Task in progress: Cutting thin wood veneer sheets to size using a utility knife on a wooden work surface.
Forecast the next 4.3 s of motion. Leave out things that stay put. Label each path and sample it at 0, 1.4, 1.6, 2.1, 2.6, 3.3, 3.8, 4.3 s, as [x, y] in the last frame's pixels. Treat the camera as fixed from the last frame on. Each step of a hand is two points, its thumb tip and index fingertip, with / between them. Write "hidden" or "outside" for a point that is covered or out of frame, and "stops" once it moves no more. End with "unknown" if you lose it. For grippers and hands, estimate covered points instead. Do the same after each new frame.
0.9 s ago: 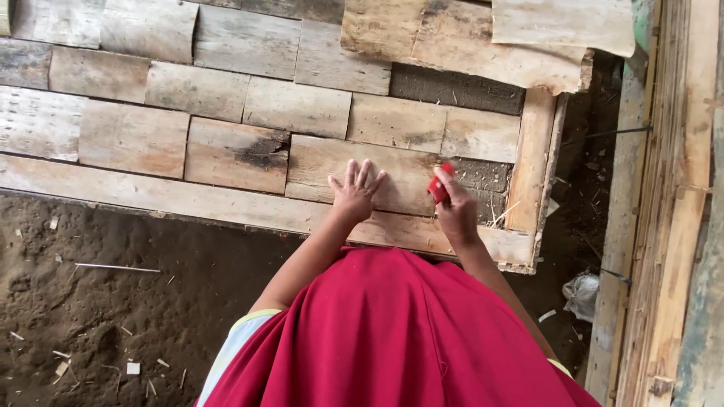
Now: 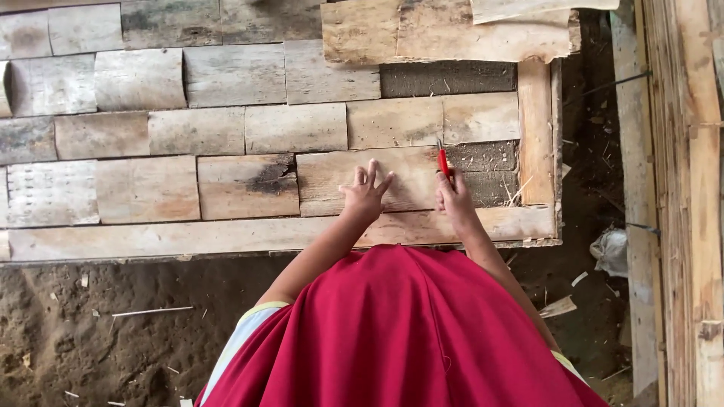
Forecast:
red utility knife: [443, 164] [409, 179] [410, 180] [411, 191] [412, 198] [416, 213] [416, 221] [416, 230]
right hand: [437, 172]/[436, 174] [402, 169]/[408, 170] [400, 169]/[408, 169] [401, 168]/[407, 168] [399, 172]/[407, 176] [406, 183]/[412, 186] [408, 201]/[411, 201] [412, 222]/[414, 219]

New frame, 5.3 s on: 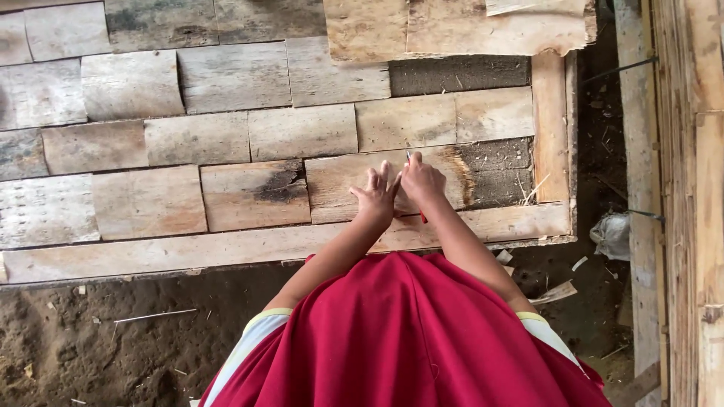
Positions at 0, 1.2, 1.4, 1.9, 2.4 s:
red utility knife: [416, 188] [424, 207] [426, 216] [427, 227] [426, 232]
left hand: [399, 212]/[398, 176] [399, 210]/[401, 175] [399, 207]/[402, 173] [398, 200]/[409, 169] [397, 201]/[411, 166]
right hand: [404, 166]/[412, 166] [406, 177]/[416, 183] [414, 188]/[419, 190] [417, 210]/[422, 210] [422, 225]/[425, 224]

